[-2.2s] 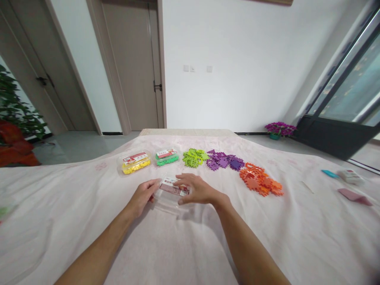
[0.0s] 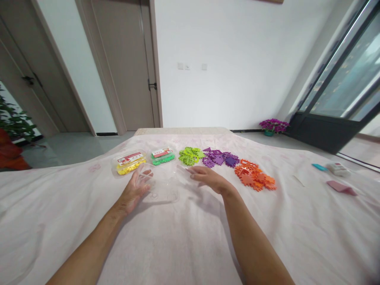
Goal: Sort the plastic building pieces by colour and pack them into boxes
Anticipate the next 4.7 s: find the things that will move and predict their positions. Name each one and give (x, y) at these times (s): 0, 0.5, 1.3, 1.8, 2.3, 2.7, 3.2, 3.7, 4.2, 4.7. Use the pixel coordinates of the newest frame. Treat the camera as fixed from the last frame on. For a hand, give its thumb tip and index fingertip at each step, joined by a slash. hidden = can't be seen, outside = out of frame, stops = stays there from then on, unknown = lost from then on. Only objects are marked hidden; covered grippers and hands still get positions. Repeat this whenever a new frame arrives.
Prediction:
clear plastic box: (157, 190) (157, 195) (185, 204) (182, 194) (186, 190) (190, 189) (181, 184) (186, 186) (188, 187) (191, 189)
clear lid with label: (180, 176) (187, 184) (145, 185) stops
pile of orange building pieces: (254, 176) (254, 176) (254, 176) (252, 179) (248, 183) (243, 189) (243, 185) stops
orange diamond frame piece: hidden hidden hidden hidden (249, 167) (249, 167) (243, 166) (230, 169) hidden hidden
small bunch of orange square pieces: hidden hidden hidden hidden hidden hidden hidden hidden (229, 168) (205, 177)
left hand: (152, 184)/(146, 164) (144, 193)/(147, 173) (177, 210)/(169, 176) (175, 200)/(166, 174) (179, 197)/(171, 173) (182, 196)/(177, 174) (176, 189)/(172, 178) (179, 193)/(175, 176) (180, 192)/(179, 181) (183, 196)/(180, 176)
right hand: (191, 178)/(186, 172) (197, 177)/(194, 172) (240, 158)/(241, 154) unknown

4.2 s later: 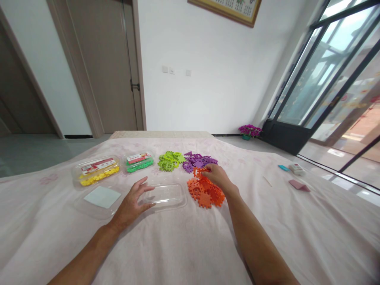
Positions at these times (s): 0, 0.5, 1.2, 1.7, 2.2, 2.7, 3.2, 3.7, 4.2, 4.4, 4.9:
small bunch of orange square pieces: (200, 173) (167, 187) (154, 197) stops
orange open frame piece: hidden hidden hidden hidden hidden (191, 190) (178, 185) (168, 193) stops
solid orange square piece: hidden hidden hidden hidden hidden (200, 208) (200, 208) (200, 208) (200, 208) (200, 208) (201, 215)
left hand: (153, 201)/(153, 189) (156, 205)/(155, 184) (155, 205)/(158, 206) (154, 203)/(153, 186) (155, 205)/(153, 188) (155, 205)/(153, 189) (156, 208)/(156, 192) (154, 207)/(154, 191) (151, 201)/(148, 189) stops
right hand: (204, 173)/(206, 175) (174, 186)/(175, 187) (203, 184)/(204, 178) (196, 191)/(194, 181) (196, 193)/(192, 187) (196, 187)/(192, 186) (183, 179)/(180, 177) (194, 185)/(189, 179) (190, 186)/(188, 183) (196, 203)/(190, 198) (203, 215)/(197, 206)

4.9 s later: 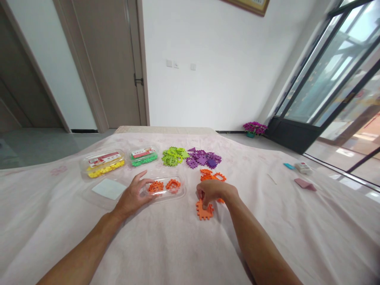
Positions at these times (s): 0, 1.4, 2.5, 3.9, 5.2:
solid orange square piece: (205, 210) (162, 186) (162, 186) hidden hidden
left hand: (155, 194)/(154, 183) (163, 202)/(167, 191) (161, 197)/(163, 190) (159, 195)/(162, 190) (158, 195)/(161, 190)
right hand: (206, 209)/(200, 201) (197, 166)/(196, 162) (205, 174)/(205, 172) (209, 193)/(204, 183) (176, 177)/(175, 178)

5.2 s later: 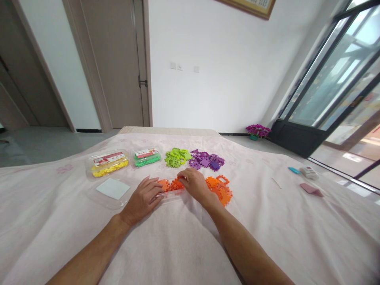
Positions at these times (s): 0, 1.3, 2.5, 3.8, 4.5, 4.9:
left hand: (162, 197)/(165, 192) (162, 197)/(165, 192) (162, 197)/(166, 189) (162, 195)/(166, 180) (163, 196)/(164, 190) (163, 195)/(165, 189)
right hand: (180, 179)/(178, 179) (212, 187)/(206, 181) (201, 177)/(198, 171) (179, 173)/(178, 169) (213, 183)/(212, 174) (209, 175)/(209, 176)

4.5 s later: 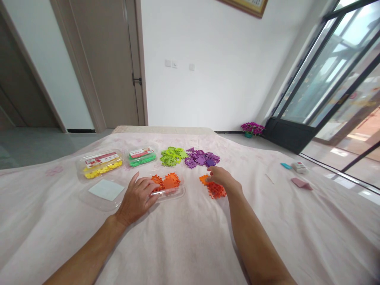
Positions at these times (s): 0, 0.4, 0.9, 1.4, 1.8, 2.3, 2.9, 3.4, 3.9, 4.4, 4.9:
left hand: (158, 194)/(159, 188) (158, 194)/(160, 188) (158, 194)/(160, 189) (158, 195)/(160, 189) (157, 195)/(161, 186) (157, 194)/(158, 179) (158, 193)/(153, 175) (159, 195)/(155, 176) (161, 200)/(158, 175) (162, 202)/(168, 188) (158, 196)/(164, 183)
right hand: (209, 181)/(208, 171) (205, 172)/(204, 173) (182, 170)/(181, 165) (170, 180)/(171, 185) (190, 172)/(188, 170) unknown

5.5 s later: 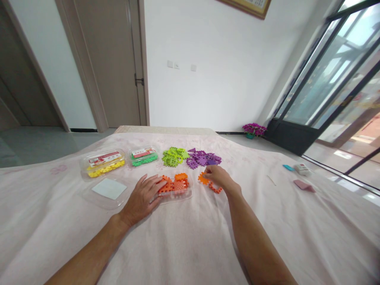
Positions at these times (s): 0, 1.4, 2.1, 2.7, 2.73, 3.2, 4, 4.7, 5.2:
solid light orange piece: (204, 178) (182, 180) (182, 180) hidden hidden hidden hidden hidden hidden
orange square frame piece: hidden (218, 179) (200, 166) (175, 179) (175, 179) (173, 181) (171, 181) stops
right hand: (206, 177)/(206, 177) (217, 172)/(215, 171) (204, 163)/(202, 165) (179, 176)/(176, 178) (179, 176)/(176, 179) (176, 180)/(175, 185) (175, 183)/(172, 182) (179, 181)/(176, 182) (178, 182)/(174, 185)

